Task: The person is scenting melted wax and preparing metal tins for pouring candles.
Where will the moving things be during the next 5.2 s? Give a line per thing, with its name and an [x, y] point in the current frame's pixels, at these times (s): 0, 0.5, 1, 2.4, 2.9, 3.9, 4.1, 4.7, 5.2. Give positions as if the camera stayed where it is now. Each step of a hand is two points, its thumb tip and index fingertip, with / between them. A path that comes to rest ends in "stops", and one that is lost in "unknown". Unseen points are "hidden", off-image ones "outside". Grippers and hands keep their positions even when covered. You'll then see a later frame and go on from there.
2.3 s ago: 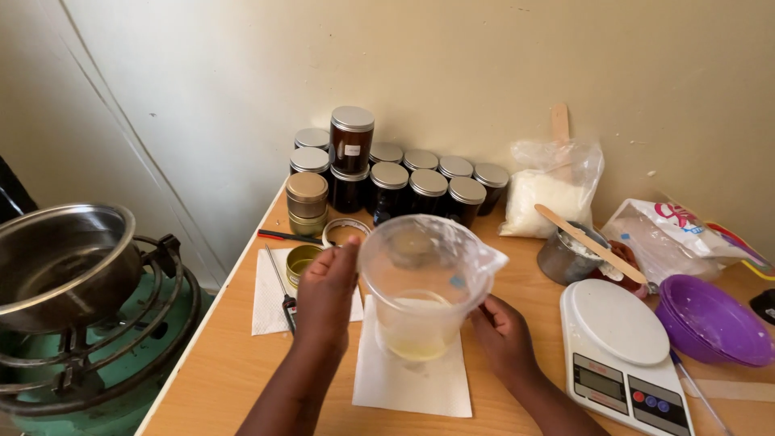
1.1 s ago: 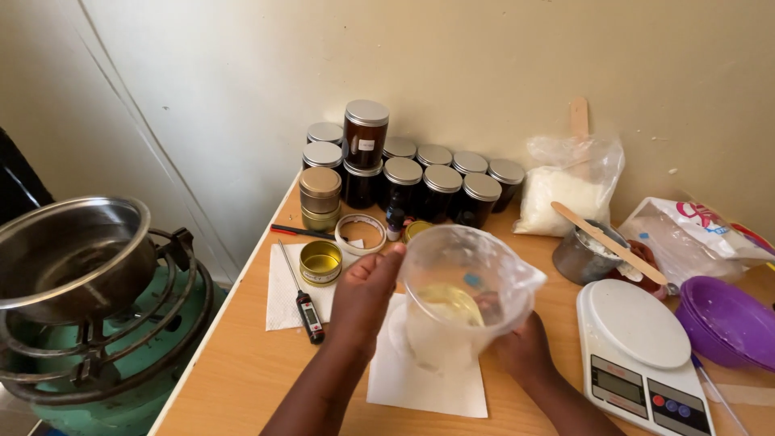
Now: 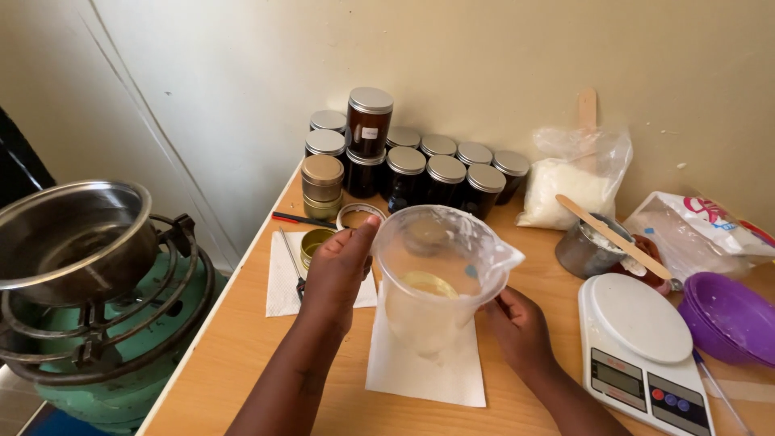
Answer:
clear plastic measuring jug: [436, 276] [449, 284] [463, 296] [452, 287] [436, 271] [409, 361] stops
small open gold tin: [315, 247] [315, 247] [315, 247] [315, 247] [315, 247] [315, 247] [315, 247] [322, 243] [424, 261]
left hand: [376, 218]/[351, 259] [394, 225]/[372, 263] [407, 233]/[398, 269] [397, 227]/[370, 267] [376, 220]/[361, 259] [355, 270]/[337, 301] [327, 245]/[304, 228] [336, 250]/[306, 216] [415, 279]/[422, 229]
right hand: [487, 299]/[478, 308] [485, 307]/[475, 297] [478, 310]/[472, 298] [480, 303]/[475, 299] [480, 304]/[472, 310] [467, 332]/[456, 333] [465, 328]/[457, 331] [463, 329]/[456, 335] [474, 317]/[463, 311]

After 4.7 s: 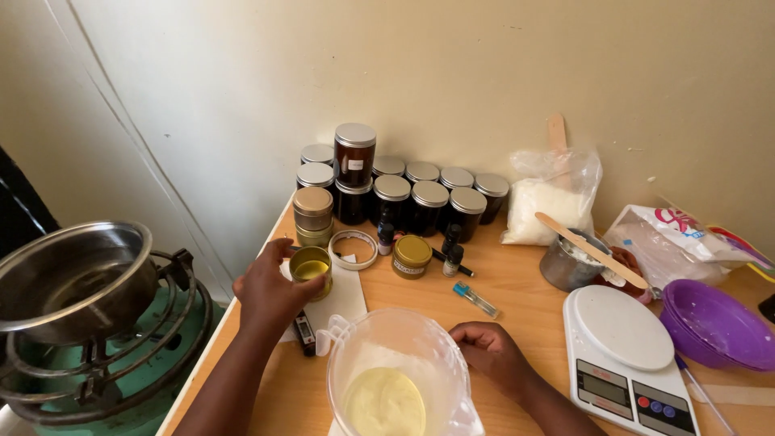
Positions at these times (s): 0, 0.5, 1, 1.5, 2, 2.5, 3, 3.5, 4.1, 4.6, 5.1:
clear plastic measuring jug: [397, 379] [397, 379] [397, 379] [397, 379] [405, 377] [401, 353] [376, 240] [397, 246] [382, 298] [389, 303] [380, 306]
small open gold tin: [310, 271] [406, 283] [432, 311] [432, 311] [432, 311] [432, 311] [444, 324] stops
left hand: [326, 277]/[297, 246] [400, 301]/[406, 252] [391, 248]/[399, 235] [296, 305]/[311, 312] [331, 314]/[346, 350] [361, 296]/[382, 280] [364, 205]/[362, 208] [381, 226]/[394, 194] [331, 284]/[344, 242] [337, 280]/[344, 258] [345, 264]/[337, 270]
right hand: [451, 346]/[445, 353] [462, 334]/[451, 329] [468, 330]/[456, 326] [437, 336]/[456, 279] [436, 339]/[448, 285] [436, 345]/[449, 285] [439, 346]/[455, 286] [440, 343]/[455, 286] [446, 341]/[457, 288] stops

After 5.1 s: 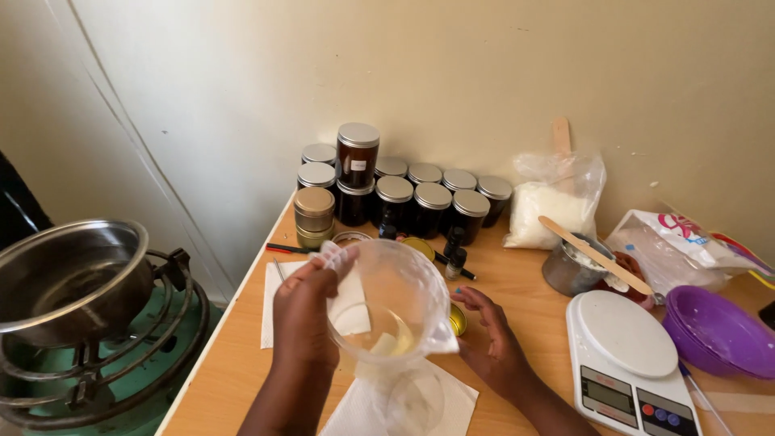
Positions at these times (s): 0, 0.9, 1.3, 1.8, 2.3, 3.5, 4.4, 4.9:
clear plastic measuring jug: [385, 309] [386, 313] [391, 314] [388, 324] [393, 304] [393, 305] [392, 240] [418, 240]
left hand: [351, 266]/[343, 272] [339, 292]/[361, 252] [346, 294]/[365, 260] [339, 309]/[361, 268] [349, 288]/[365, 252] [347, 288]/[367, 249] [372, 220]/[386, 195] [415, 222]/[426, 194]

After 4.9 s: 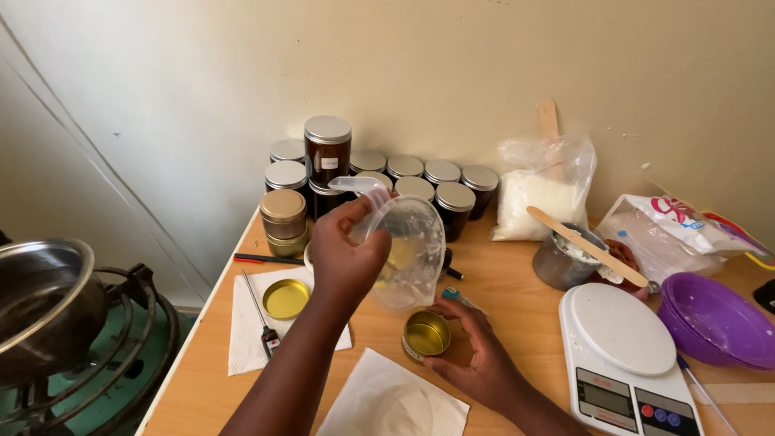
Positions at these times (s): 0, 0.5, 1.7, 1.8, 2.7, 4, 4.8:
left hand: [384, 232]/[396, 199] [384, 243]/[408, 209] [391, 252]/[414, 216] [391, 253]/[415, 216] [398, 256]/[418, 227] [405, 262]/[424, 229] [413, 268]/[437, 228]

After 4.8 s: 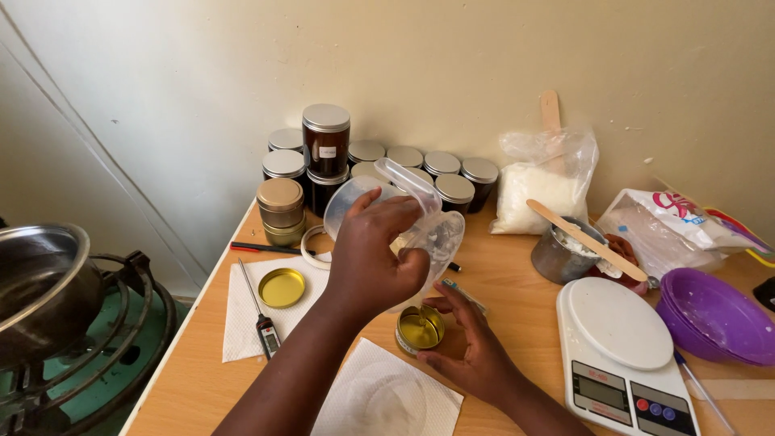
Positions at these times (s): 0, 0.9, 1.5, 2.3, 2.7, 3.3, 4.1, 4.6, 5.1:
clear plastic measuring jug: [397, 236] [401, 228] [403, 224] [416, 224] [417, 225] [419, 223] stops
left hand: [409, 254]/[434, 215] [415, 261]/[438, 231] [421, 265]/[443, 234] [425, 268]/[451, 232] [426, 271]/[453, 234] [431, 273]/[456, 236] [434, 275]/[455, 247] [438, 278]/[461, 245] [442, 280]/[466, 247]
right hand: [420, 357]/[439, 285] [419, 356]/[440, 284] [420, 356]/[442, 285] [421, 356]/[452, 292] [421, 354]/[452, 292] [421, 354]/[456, 288] stops

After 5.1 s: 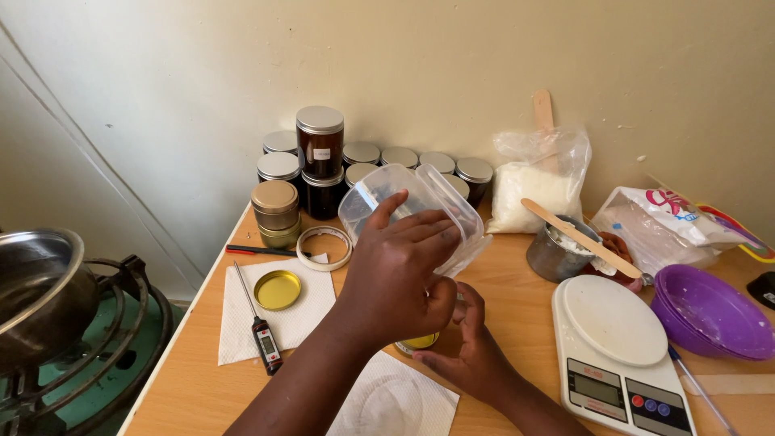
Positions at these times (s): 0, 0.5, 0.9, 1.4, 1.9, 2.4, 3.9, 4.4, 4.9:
left hand: [435, 281]/[459, 248] [437, 287]/[462, 249] [438, 287]/[467, 246] [438, 288]/[468, 251] [442, 291]/[465, 258] [444, 293]/[469, 259] stops

